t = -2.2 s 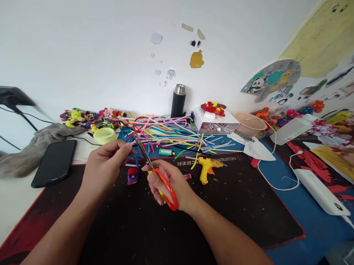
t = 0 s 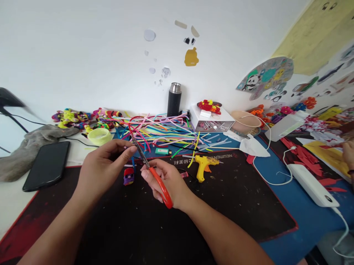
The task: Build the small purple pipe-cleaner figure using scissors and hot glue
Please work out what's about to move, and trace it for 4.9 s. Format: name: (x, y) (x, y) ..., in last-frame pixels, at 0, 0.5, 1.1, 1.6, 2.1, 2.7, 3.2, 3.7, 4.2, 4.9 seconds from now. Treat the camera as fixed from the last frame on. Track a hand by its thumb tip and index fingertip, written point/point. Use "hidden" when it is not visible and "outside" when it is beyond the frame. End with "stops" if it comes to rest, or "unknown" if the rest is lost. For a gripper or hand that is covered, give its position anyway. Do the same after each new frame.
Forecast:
scissors with red and yellow handles: (149, 168) (149, 171) (148, 182) (149, 180) (148, 180) (148, 180) (148, 180) (148, 180) (148, 180) (153, 175)
long black pipe cleaner: (125, 148) (124, 154) (95, 177) (99, 176) (98, 176) (99, 176) (99, 177) (98, 176) (98, 177) (83, 177)
left hand: (136, 148)/(133, 149) (136, 152)/(135, 155) (138, 160)/(139, 165) (139, 160)/(141, 165) (139, 160)/(141, 166) (139, 161)/(141, 165) (139, 160)/(140, 165) (139, 161)/(140, 165) (139, 159)/(140, 164) (129, 152)/(130, 153)
right hand: (133, 174)/(142, 171) (131, 178)/(143, 177) (141, 193)/(140, 183) (140, 191)/(139, 185) (139, 190)/(140, 184) (140, 190)/(140, 185) (140, 191)/(140, 185) (137, 189)/(141, 185) (136, 189)/(141, 185) (146, 181)/(145, 177)

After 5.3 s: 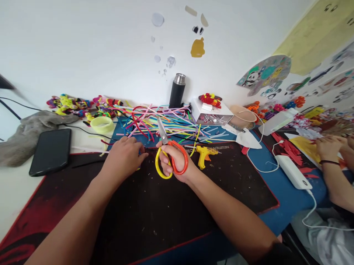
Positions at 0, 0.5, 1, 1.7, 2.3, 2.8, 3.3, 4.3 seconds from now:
scissors with red and yellow handles: (166, 146) (167, 149) (171, 147) (170, 146) (169, 150) (139, 180) (135, 193) (137, 201)
short black pipe cleaner piece: hidden hidden hidden (161, 148) (161, 150) (102, 116) (146, 130) (155, 135)
left hand: (146, 153)/(142, 154) (144, 152)/(141, 156) (150, 143)/(147, 146) (164, 147)/(156, 147) (165, 149)/(157, 149) (102, 117)/(99, 108) (143, 134)/(146, 132) (150, 139)/(151, 132)
right hand: (158, 148)/(156, 146) (160, 149)/(159, 149) (165, 146)/(162, 148) (163, 146)/(162, 149) (159, 150)/(161, 151) (131, 196)/(136, 179) (135, 205)/(132, 192) (158, 138)/(157, 143)

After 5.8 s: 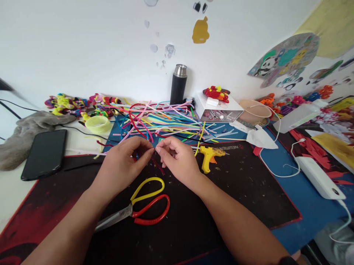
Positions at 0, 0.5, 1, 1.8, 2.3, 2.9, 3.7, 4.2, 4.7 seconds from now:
left hand: (153, 150)/(152, 152) (149, 148)/(147, 151) (147, 147)/(144, 151) (152, 150)/(150, 154) (153, 152)/(151, 156) (151, 143)/(149, 156) (158, 153)/(149, 159) stops
right hand: (155, 148)/(157, 149) (155, 148)/(152, 147) (153, 150)/(147, 148) (154, 149)/(158, 155) (154, 150)/(159, 155) (154, 151)/(157, 157) (153, 151)/(157, 159) (153, 151)/(154, 158) (153, 152)/(154, 159)

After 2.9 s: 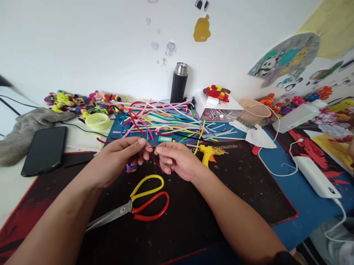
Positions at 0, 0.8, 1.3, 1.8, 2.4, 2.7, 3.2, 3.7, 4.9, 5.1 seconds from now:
left hand: (151, 140)/(149, 153) (159, 150)/(149, 156) (160, 150)/(150, 153) (160, 151)/(150, 153) (159, 152)/(150, 154) (158, 152)/(150, 154) stops

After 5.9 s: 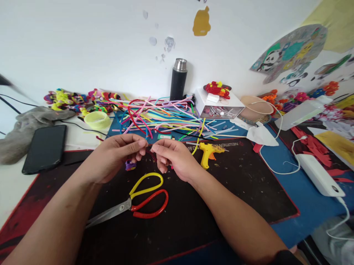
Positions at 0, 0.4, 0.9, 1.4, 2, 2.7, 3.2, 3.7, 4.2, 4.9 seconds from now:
left hand: (151, 144)/(145, 150) (142, 133)/(138, 139) (145, 137)/(141, 144) (149, 143)/(145, 149) (153, 147)/(147, 151) (151, 147)/(145, 149) (151, 146)/(144, 153) (152, 148)/(147, 155) stops
right hand: (149, 146)/(156, 152) (149, 146)/(156, 152) (149, 144)/(155, 151) (148, 144)/(156, 152) (149, 145)/(156, 153) (152, 142)/(154, 149) (151, 144)/(150, 143) (149, 147)/(148, 147) stops

